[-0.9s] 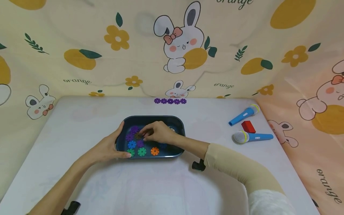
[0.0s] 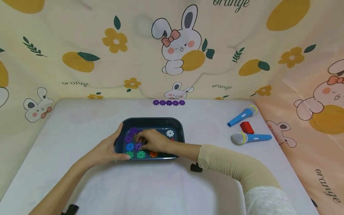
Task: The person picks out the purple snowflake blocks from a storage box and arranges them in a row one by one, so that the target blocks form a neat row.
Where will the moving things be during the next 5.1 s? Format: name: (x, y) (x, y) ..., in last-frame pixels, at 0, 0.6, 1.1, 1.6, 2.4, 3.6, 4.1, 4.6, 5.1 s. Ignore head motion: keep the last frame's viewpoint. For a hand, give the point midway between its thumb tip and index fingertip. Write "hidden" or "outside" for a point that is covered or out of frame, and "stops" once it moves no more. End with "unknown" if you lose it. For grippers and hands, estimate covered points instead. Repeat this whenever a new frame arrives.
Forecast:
purple snowflake block: (139, 146) (140, 138) (152, 123) (169, 109) (188, 101) stops
right hand: (141, 146) (143, 136) (155, 121) (172, 109) (192, 101) (192, 101) (182, 101) (165, 111) (151, 125)

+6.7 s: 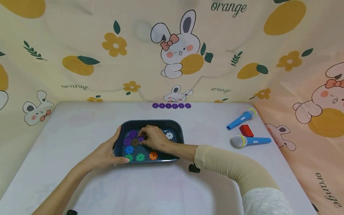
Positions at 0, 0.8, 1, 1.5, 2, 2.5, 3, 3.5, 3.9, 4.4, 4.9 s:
purple snowflake block: (141, 138) (143, 136) (146, 131) (162, 120) (182, 107) (193, 103) stops
right hand: (143, 140) (145, 136) (148, 132) (165, 120) (185, 108) (196, 103) (198, 105) (198, 104) (195, 103) (177, 107) (154, 121)

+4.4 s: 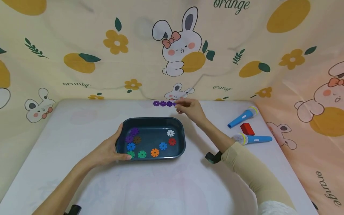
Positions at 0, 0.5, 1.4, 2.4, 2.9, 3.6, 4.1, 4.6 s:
purple snowflake block: (135, 131) (135, 131) (134, 130) (137, 126) (153, 117) (180, 108) (196, 102) (203, 101)
right hand: (179, 105) (155, 119) (138, 130) (139, 127) (155, 117) (181, 109) (199, 102) (206, 101)

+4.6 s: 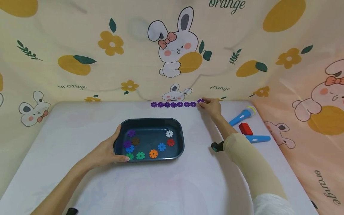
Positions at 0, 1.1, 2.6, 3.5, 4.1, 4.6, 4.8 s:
purple snowflake block: (127, 144) (127, 144) (127, 144) (127, 144) (127, 144) (131, 141) (136, 138)
right hand: (203, 101) (203, 102) (149, 121) (130, 143) (130, 144) (134, 138) (138, 135)

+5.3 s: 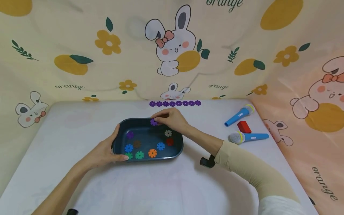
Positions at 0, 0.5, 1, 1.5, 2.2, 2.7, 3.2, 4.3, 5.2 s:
purple snowflake block: (154, 122) (174, 108) (192, 102) (204, 100) (204, 103) stops
right hand: (157, 119) (177, 108) (196, 101) (208, 100) (208, 103) (207, 100) (190, 100) (139, 130) (133, 135)

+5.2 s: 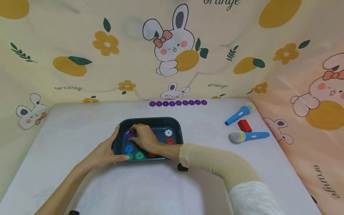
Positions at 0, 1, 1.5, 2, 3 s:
purple snowflake block: (130, 136) (134, 134) (152, 122) (179, 107) (210, 99)
right hand: (133, 135) (136, 134) (155, 122) (182, 108) (214, 98)

